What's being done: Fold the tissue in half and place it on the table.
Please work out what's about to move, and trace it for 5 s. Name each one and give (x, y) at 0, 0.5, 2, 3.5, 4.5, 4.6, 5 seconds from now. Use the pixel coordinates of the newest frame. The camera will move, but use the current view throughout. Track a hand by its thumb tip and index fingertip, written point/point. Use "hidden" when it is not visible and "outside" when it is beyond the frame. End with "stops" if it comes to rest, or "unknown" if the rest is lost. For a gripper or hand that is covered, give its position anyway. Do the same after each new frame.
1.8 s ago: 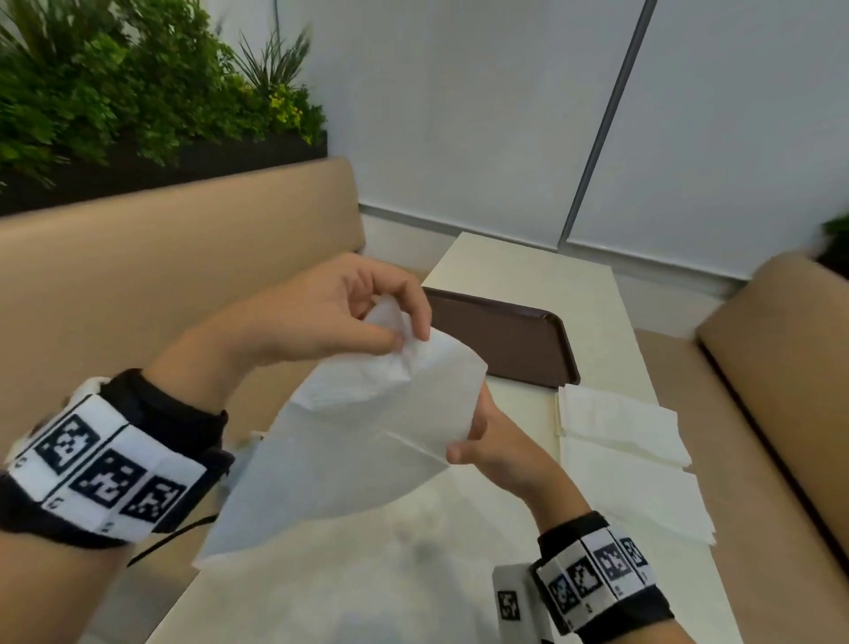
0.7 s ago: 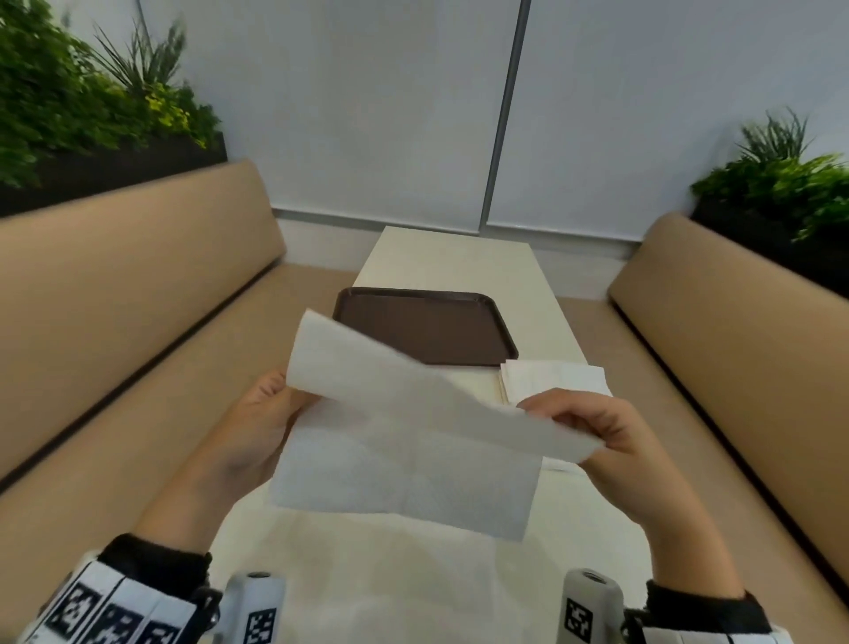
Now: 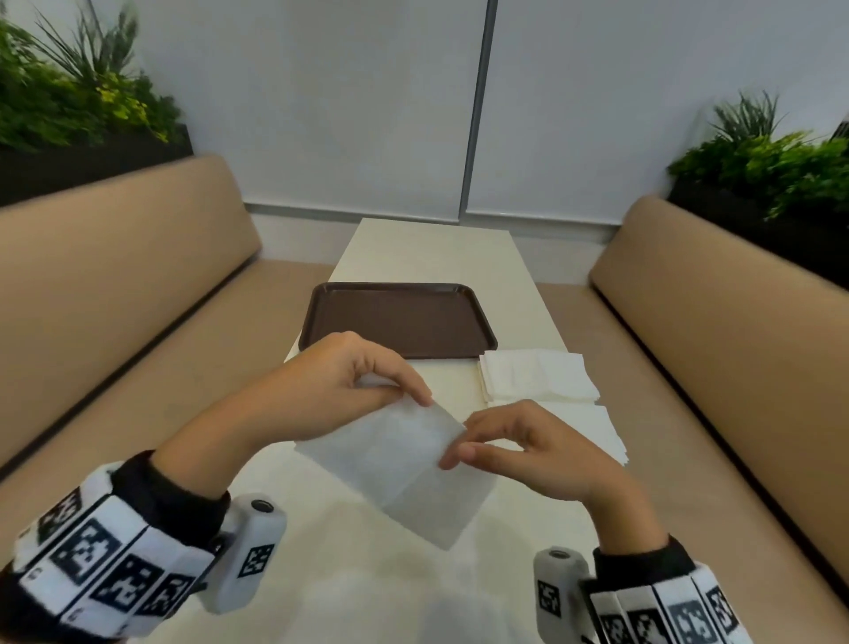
white paper tissue: (405, 465) (556, 411) (562, 435) stops
white paper tissue: hidden hidden (292, 494) (309, 448) (320, 388) (323, 402) (359, 430)
left hand: (404, 390)/(433, 401) (497, 411)/(510, 389) (131, 614)/(151, 590) (345, 378)/(353, 391) (316, 278)/(332, 296) (303, 294)/(325, 310) (349, 393)/(295, 302)
right hand: (453, 451)/(442, 461) (591, 428)/(588, 406) (354, 446)/(388, 421) (376, 391)/(380, 372) (419, 385)/(417, 362) (429, 380)/(423, 366) (469, 403)/(500, 335)

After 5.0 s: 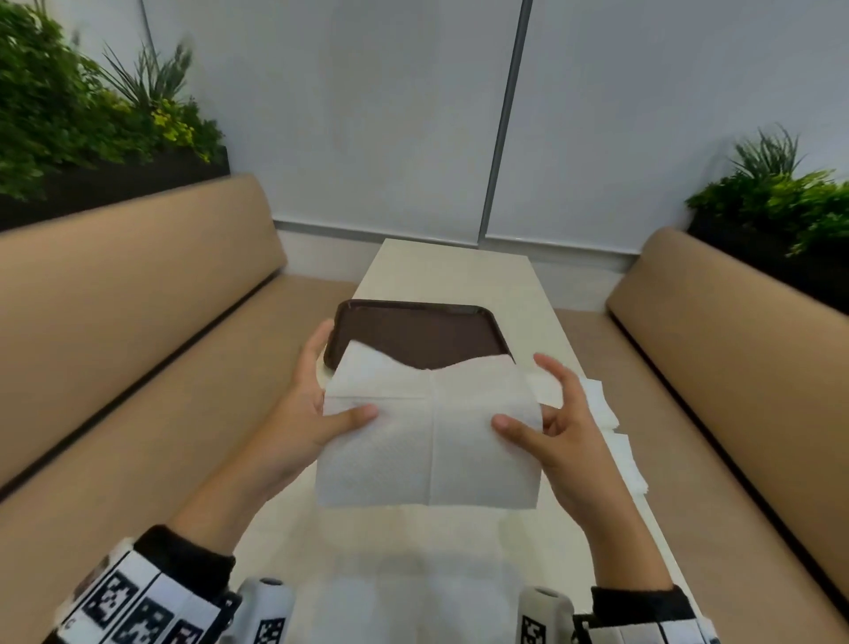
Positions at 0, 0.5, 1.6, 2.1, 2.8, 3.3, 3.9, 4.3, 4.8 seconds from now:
white paper tissue: (431, 432) (471, 440) (592, 410) (581, 434) (544, 448) stops
white paper tissue: hidden hidden hidden hidden (372, 550) (338, 548) (355, 457) (424, 436) (442, 421)
left hand: (388, 405)/(341, 318) (392, 400)/(398, 394) (534, 421)/(544, 411) (528, 450)/(529, 428) (213, 568)/(232, 549) (197, 567)/(212, 548) (305, 495)/(303, 428) (378, 431)/(392, 424) (362, 405)/(378, 394)
right hand: (500, 421)/(529, 357) (536, 420)/(538, 399) (618, 433)/(613, 423) (611, 463)/(608, 449) (409, 538)/(406, 480) (363, 520)/(377, 481) (395, 381)/(394, 336) (481, 463)/(476, 413) (533, 421)/(508, 408)

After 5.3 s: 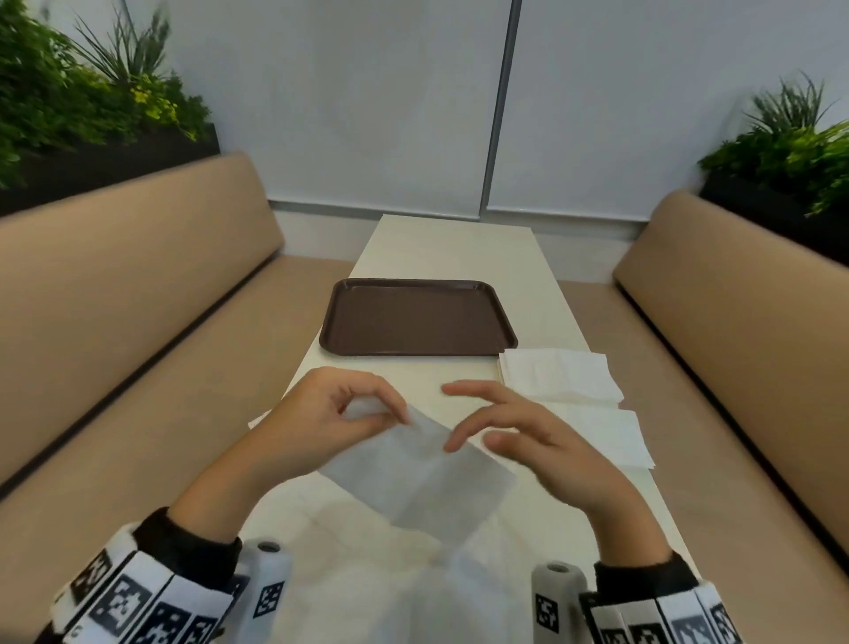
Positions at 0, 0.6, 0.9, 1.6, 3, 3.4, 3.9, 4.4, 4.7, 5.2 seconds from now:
white paper tissue: (418, 471) (545, 425) (583, 405) (568, 425) (568, 425) (568, 425) (568, 425) (568, 425) (568, 425) hidden
white paper tissue: hidden hidden hidden hidden (360, 461) (420, 431) (430, 445) (442, 459) (478, 475) (586, 408)
left hand: (398, 418)/(407, 421) (481, 412)/(502, 391) (539, 409)/(542, 390) (470, 438)/(475, 435) (282, 507)/(267, 414) (387, 432)/(401, 406) (392, 430)/(360, 335) (389, 416)/(388, 413) (425, 441)/(424, 447) (538, 410)/(544, 389)
right hand: (482, 434)/(449, 451) (596, 434)/(594, 427) (629, 411)/(622, 392) (570, 421)/(571, 390) (396, 427)/(389, 433) (488, 335)/(479, 328) (515, 423)/(532, 364) (526, 422)/(526, 419) (552, 453)/(555, 460) (622, 419)/(621, 394)

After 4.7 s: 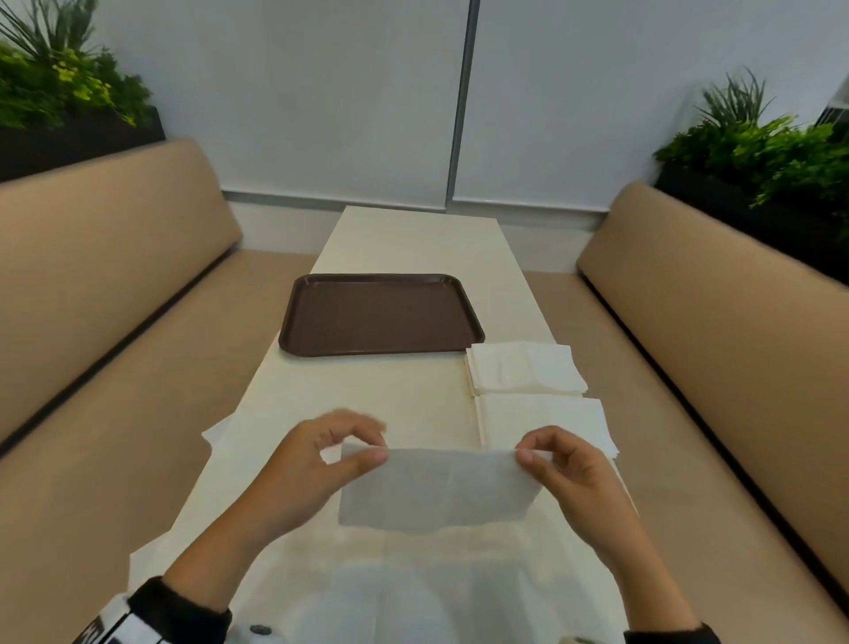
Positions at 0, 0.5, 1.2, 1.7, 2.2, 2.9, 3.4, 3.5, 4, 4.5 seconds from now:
white paper tissue: (440, 489) (552, 404) (549, 432) stops
white paper tissue: hidden hidden hidden (358, 619) (327, 623) (358, 450) (387, 462) (389, 464) (383, 491) (392, 490)
left hand: (387, 450)/(386, 456) (506, 406)/(511, 385) (464, 418)/(471, 409) (190, 549)/(202, 533) (152, 566)/(165, 545) (336, 454)/(345, 454) (332, 425)/(351, 415) (334, 447)/(327, 387) (320, 458)/(323, 434) (324, 438)/(328, 434)
right hand: (518, 454)/(521, 461) (587, 411)/(585, 386) (547, 418)/(552, 384) outside/(315, 552) outside/(325, 614) (414, 459)/(417, 405) (424, 455)/(434, 421) (442, 447)/(456, 407) (478, 467)/(471, 425) (485, 452)/(485, 451)

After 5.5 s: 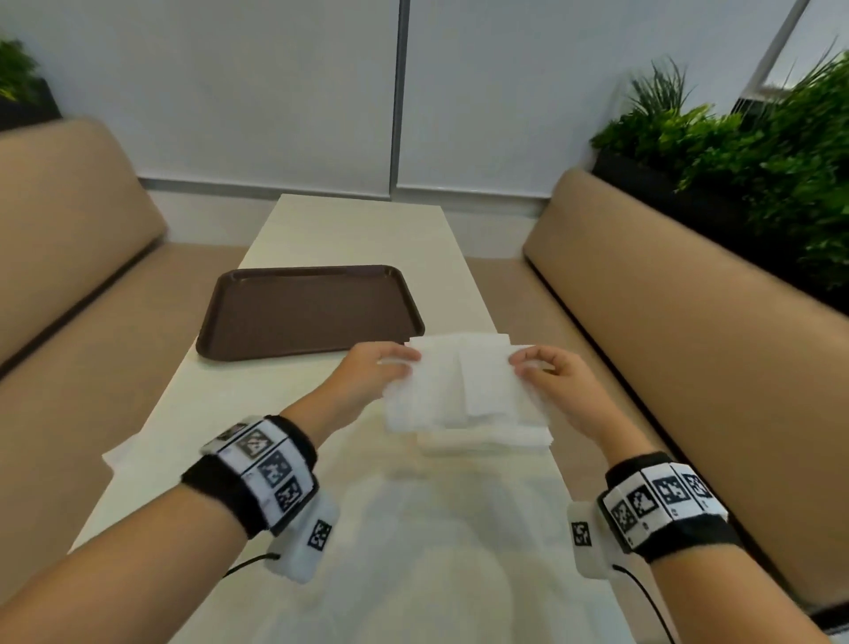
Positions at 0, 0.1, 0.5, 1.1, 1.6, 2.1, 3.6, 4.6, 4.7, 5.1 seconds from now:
white paper tissue: (458, 390) (479, 381) (484, 417) (460, 425) stops
white paper tissue: hidden hidden hidden hidden hidden hidden (310, 452) (285, 498) (292, 490) (373, 492)
left hand: (405, 373)/(422, 363) (431, 386)/(436, 361) (442, 423)/(440, 397) (299, 419)/(308, 403) (58, 570)/(65, 539) outside (267, 451)/(304, 442) (221, 472)/(213, 443) (223, 462)/(218, 440) (335, 435)/(330, 434)
right hand: (517, 368)/(509, 366) (521, 376)/(517, 361) (525, 420)/(520, 401) (492, 461)/(484, 387) (489, 447)/(471, 391) (385, 502)/(334, 481) (362, 457)/(390, 400) (385, 437)/(384, 413) (387, 436)/(386, 422) (451, 464)/(464, 444)

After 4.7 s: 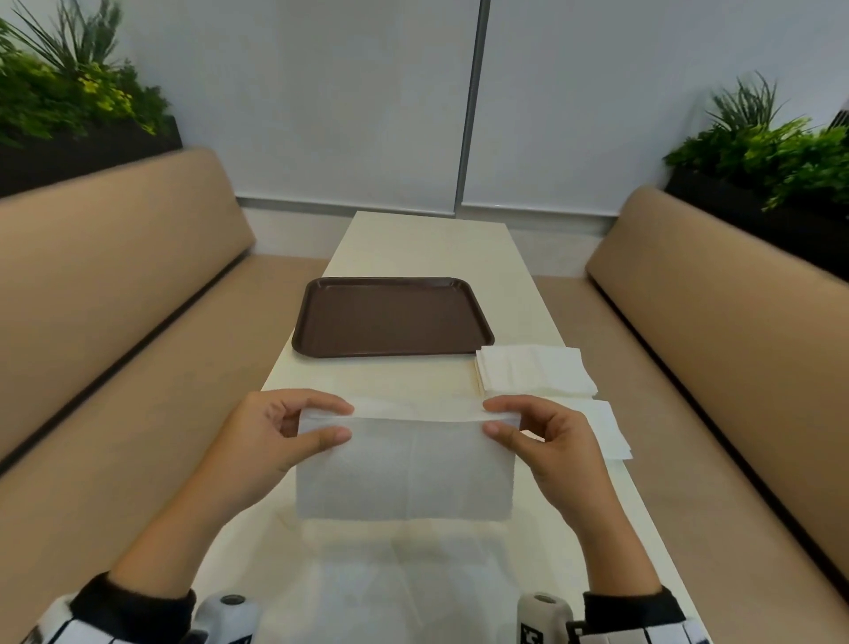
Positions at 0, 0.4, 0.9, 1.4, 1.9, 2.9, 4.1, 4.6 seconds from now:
white paper tissue: (407, 462) (467, 475) (555, 412) (551, 424) (549, 423) (544, 431) stops
white paper tissue: hidden hidden hidden hidden hidden (275, 571) (279, 561) (290, 544)
left hand: (353, 431)/(350, 412) (434, 423)/(428, 422) (511, 403)/(519, 389) (507, 409)/(476, 402) (509, 404)/(485, 407) (91, 606)/(120, 581) (200, 526)/(182, 513) (215, 493)/(218, 500)
right hand: (485, 426)/(486, 413) (536, 463)/(548, 444) (597, 405)/(586, 394) (588, 415)/(613, 406) (582, 422)/(600, 407) (330, 530)/(320, 478) (320, 490)/(313, 496) (298, 508)/(309, 461)

